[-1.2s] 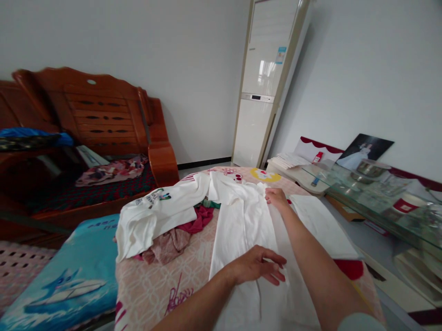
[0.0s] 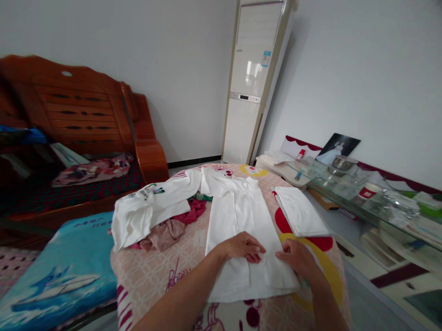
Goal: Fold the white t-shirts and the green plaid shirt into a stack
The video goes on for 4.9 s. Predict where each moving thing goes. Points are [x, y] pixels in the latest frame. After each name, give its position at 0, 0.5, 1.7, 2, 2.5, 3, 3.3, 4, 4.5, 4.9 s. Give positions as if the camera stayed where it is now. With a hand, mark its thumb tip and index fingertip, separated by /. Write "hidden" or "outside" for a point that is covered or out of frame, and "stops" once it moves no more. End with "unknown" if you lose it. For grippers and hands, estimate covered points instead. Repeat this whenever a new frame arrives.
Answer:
plain white t-shirt: [247, 226] [246, 228] [241, 229] [240, 231] [241, 227] [243, 226] [245, 230] [245, 231] [243, 232] [241, 229]
left hand: [264, 251]/[267, 253] [266, 262]/[266, 269] [216, 215]/[219, 210] [218, 218]/[221, 215] [241, 259]/[244, 260] [241, 250]/[244, 252] [249, 222]/[253, 213] [246, 205]/[250, 196] [225, 213]/[228, 203] [214, 219]/[208, 222]
right hand: [282, 253]/[283, 252] [286, 261]/[280, 243] [245, 274]/[249, 275] [258, 251]/[258, 254] [266, 270]/[266, 271] [269, 271]/[263, 271] [271, 274]/[263, 270] [267, 273]/[259, 274] [260, 271]/[252, 268] [254, 287]/[241, 280]

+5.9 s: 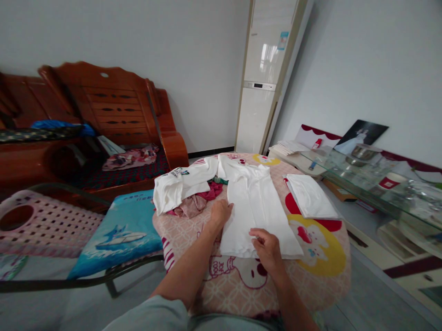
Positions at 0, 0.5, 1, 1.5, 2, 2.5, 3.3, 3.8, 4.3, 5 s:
plain white t-shirt: [253, 207] [254, 206] [253, 207] [252, 207] [252, 203] [252, 190] [252, 196] [258, 223] [256, 222] [251, 220]
left hand: [231, 204]/[226, 207] [232, 213]/[224, 219] [228, 237]/[219, 238] [246, 263]/[257, 243] [234, 242]/[245, 238] [237, 185]/[243, 179] [230, 220]/[243, 217] [251, 228]/[254, 224] [258, 208]/[263, 202] [235, 174]/[237, 174]
right hand: [254, 240]/[249, 234] [250, 245]/[243, 241] [252, 245]/[245, 246] [284, 263]/[268, 244] [289, 250]/[278, 242] [278, 186]/[272, 182] [279, 220]/[273, 221] [274, 231]/[276, 238] [284, 186]/[280, 186] [263, 176]/[265, 177]

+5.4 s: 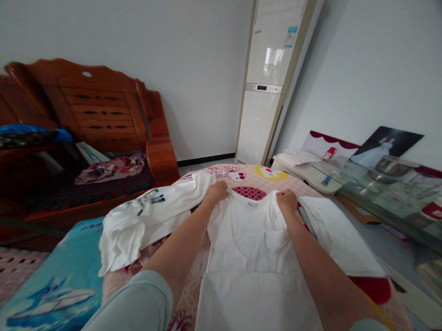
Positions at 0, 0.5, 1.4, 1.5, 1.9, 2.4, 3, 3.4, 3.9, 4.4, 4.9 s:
plain white t-shirt: [253, 265] [254, 262] [261, 270] [262, 270] [262, 271] [260, 271] [258, 269] [261, 269] stops
left hand: [226, 192]/[226, 190] [225, 191]/[225, 186] [279, 234]/[281, 232] [277, 242]/[275, 241] [270, 228]/[264, 235] [256, 215]/[260, 208] [255, 206]/[253, 200] [268, 201]/[269, 199] [277, 199]/[274, 201] unknown
right hand: [280, 194]/[279, 195] [283, 199]/[282, 198] [293, 215]/[287, 211] [294, 214]/[288, 211] [284, 215]/[280, 208] [284, 217]/[281, 205] [282, 219]/[282, 226] [282, 222]/[285, 231] [278, 232]/[288, 238] [281, 231]/[290, 237] [285, 232]/[294, 240]

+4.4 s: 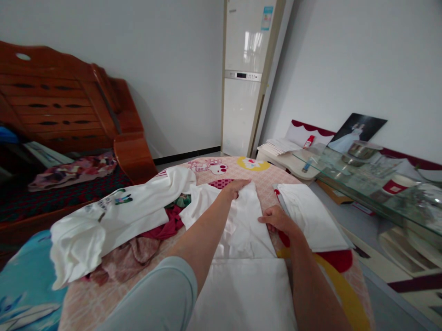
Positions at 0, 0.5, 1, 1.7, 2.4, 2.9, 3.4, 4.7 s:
plain white t-shirt: [243, 257] [244, 258] [246, 258] [237, 254] [237, 255] stops
right hand: [260, 220]/[267, 224] [263, 220]/[271, 227] [270, 221]/[275, 226] [257, 213]/[249, 202] [242, 232]/[244, 205] [242, 233]/[244, 205] unknown

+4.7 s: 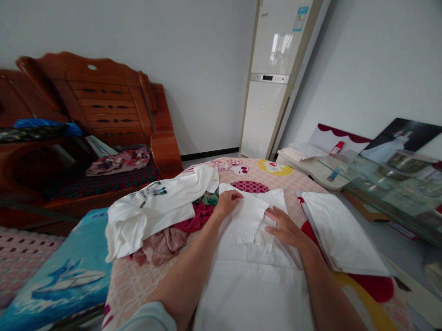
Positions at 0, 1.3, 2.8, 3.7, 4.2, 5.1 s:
left hand: [238, 199]/[241, 198] [222, 197]/[227, 189] [236, 205]/[241, 198] [252, 221]/[255, 221] [251, 242]/[254, 238] [251, 236]/[256, 236]
right hand: [265, 228]/[262, 211] [266, 213]/[262, 206] [262, 239]/[256, 244] [262, 222]/[255, 221] stops

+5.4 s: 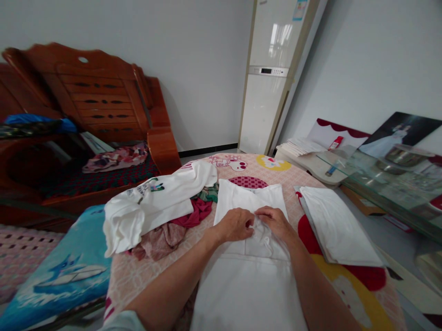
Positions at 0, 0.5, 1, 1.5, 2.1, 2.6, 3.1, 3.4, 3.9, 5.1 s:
plain white t-shirt: [249, 256] [249, 254] [249, 253] [248, 253] [252, 257] [254, 261] [255, 261] [256, 265] [254, 233] [250, 225]
left hand: [249, 230]/[249, 229] [251, 219]/[255, 216] [252, 224]/[252, 204] [244, 219]/[247, 203] [256, 236]/[264, 222] [244, 249]/[248, 246] [232, 277]/[239, 263] [234, 271]/[252, 268] [233, 195]/[239, 192] [243, 209]/[246, 196]
right hand: [260, 216]/[254, 215] [260, 217]/[253, 216] [261, 216]/[253, 215] [260, 216]/[254, 215] [269, 216]/[264, 215] [274, 270]/[277, 262] [281, 275]/[287, 271] [285, 274]/[282, 272] [280, 199]/[274, 196] [259, 209]/[259, 197]

